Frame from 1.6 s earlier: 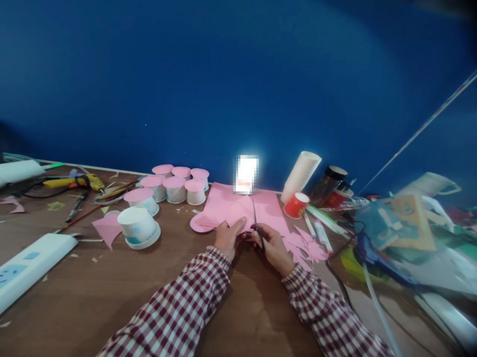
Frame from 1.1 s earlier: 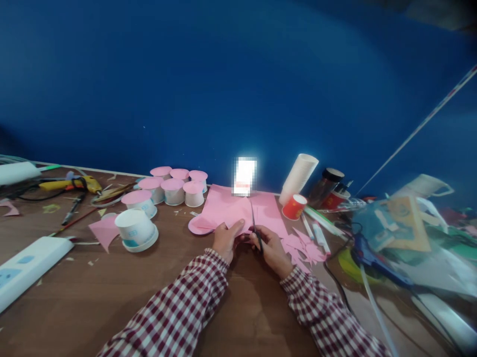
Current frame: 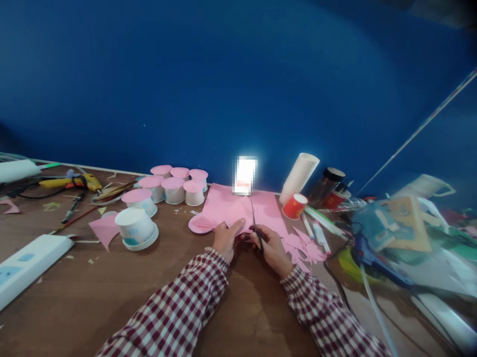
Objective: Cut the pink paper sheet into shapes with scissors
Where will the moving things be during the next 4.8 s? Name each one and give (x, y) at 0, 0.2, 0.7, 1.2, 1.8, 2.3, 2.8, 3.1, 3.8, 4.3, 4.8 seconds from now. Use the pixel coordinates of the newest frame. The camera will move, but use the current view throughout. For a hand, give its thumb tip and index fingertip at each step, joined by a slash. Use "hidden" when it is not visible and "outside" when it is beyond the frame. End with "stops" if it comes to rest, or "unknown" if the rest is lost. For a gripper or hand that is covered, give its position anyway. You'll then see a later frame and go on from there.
black-handled scissors: (255, 228) (255, 228) (255, 228) (255, 228) (256, 228) (256, 228) (255, 228) (255, 228) (254, 228) (254, 228) (266, 223)
right hand: (252, 234)/(248, 228) (251, 234)/(249, 227) (251, 234)/(248, 228) (251, 235)/(248, 229) (251, 234)/(248, 229) (251, 235)/(248, 229) (251, 235)/(248, 228) (251, 235)/(248, 228) (250, 235)/(247, 229) (251, 235)/(248, 228) (261, 224)/(260, 221)

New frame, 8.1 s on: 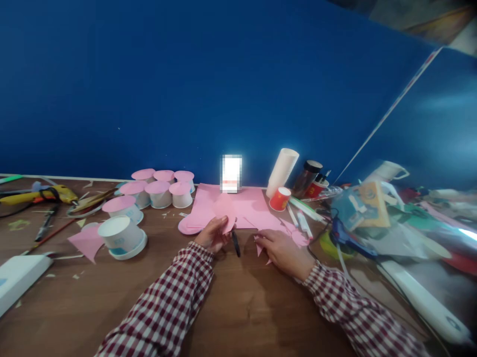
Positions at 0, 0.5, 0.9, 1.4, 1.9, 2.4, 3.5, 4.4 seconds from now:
black-handled scissors: (235, 240) (235, 240) (235, 240) (235, 240) (235, 240) (234, 229) (253, 213) (251, 217)
left hand: (228, 217)/(231, 217) (230, 218)/(232, 218) (228, 216)/(229, 216) (229, 216)/(230, 216) (228, 216)/(229, 216) (224, 214)/(225, 213) (235, 219)/(232, 213) (238, 217)/(234, 216)
right hand: (264, 246)/(254, 239) (252, 219)/(247, 213) (258, 241)/(252, 231) (253, 226)/(249, 219) (247, 220)/(246, 213) (237, 232)/(232, 223) (244, 223)/(247, 212) (243, 221)/(247, 213)

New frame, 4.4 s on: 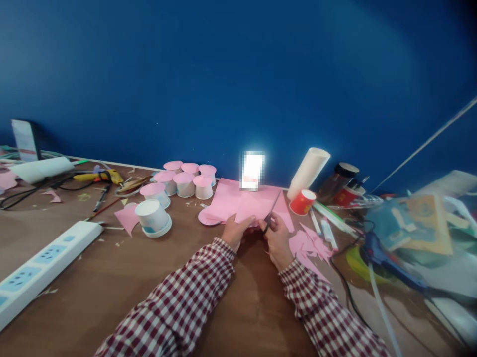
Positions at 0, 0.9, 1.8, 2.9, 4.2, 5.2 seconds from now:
black-handled scissors: (269, 216) (268, 218) (264, 218) (255, 222) stops
pink paper piece: (250, 210) (252, 209) (243, 206) (239, 208) stops
right hand: (261, 219)/(265, 212) (261, 219)/(265, 212) (253, 225)/(259, 214) (248, 228)/(246, 221) stops

